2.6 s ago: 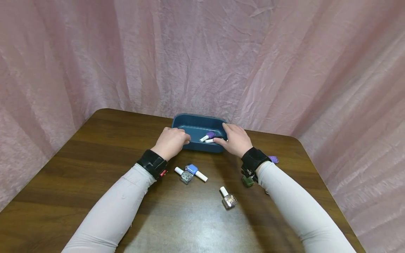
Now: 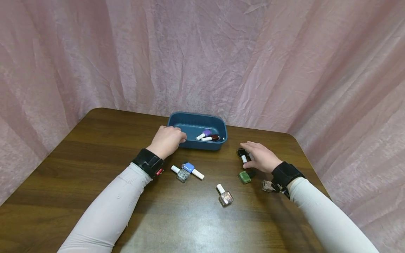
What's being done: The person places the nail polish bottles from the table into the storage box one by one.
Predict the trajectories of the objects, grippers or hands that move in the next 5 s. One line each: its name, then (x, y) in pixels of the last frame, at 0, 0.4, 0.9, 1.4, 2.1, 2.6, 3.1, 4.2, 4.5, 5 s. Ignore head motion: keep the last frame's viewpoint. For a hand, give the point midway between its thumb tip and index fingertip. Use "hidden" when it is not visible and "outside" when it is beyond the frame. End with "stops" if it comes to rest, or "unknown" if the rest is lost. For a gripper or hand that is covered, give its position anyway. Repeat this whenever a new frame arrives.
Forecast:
black nail polish bottle: (242, 155) (242, 155) (243, 155) (242, 155) (241, 156) (238, 153) (236, 147) (224, 137) (220, 135) (214, 132)
right hand: (240, 155) (240, 156) (239, 156) (238, 156) (237, 156) (234, 153) (232, 147) (220, 136) (216, 135) (210, 132)

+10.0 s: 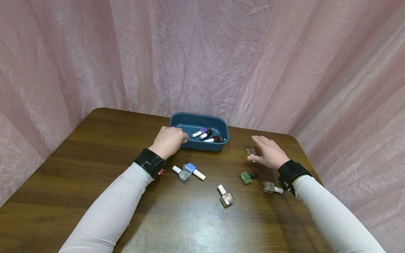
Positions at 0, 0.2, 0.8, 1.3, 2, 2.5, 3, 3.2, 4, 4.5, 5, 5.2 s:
gold glitter nail polish bottle: (251, 153) (251, 153) (251, 153) (251, 154) (251, 154) (250, 154) (246, 149) (243, 145) (232, 136) (221, 131) stops
right hand: (248, 147) (248, 150) (248, 154) (248, 155) (248, 155) (245, 155) (242, 150) (239, 148) (228, 138) (217, 133) stops

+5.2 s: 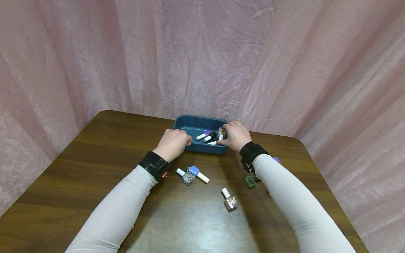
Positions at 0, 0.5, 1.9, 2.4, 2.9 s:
right hand: (218, 135) (218, 135) (218, 130) (226, 132) (233, 133)

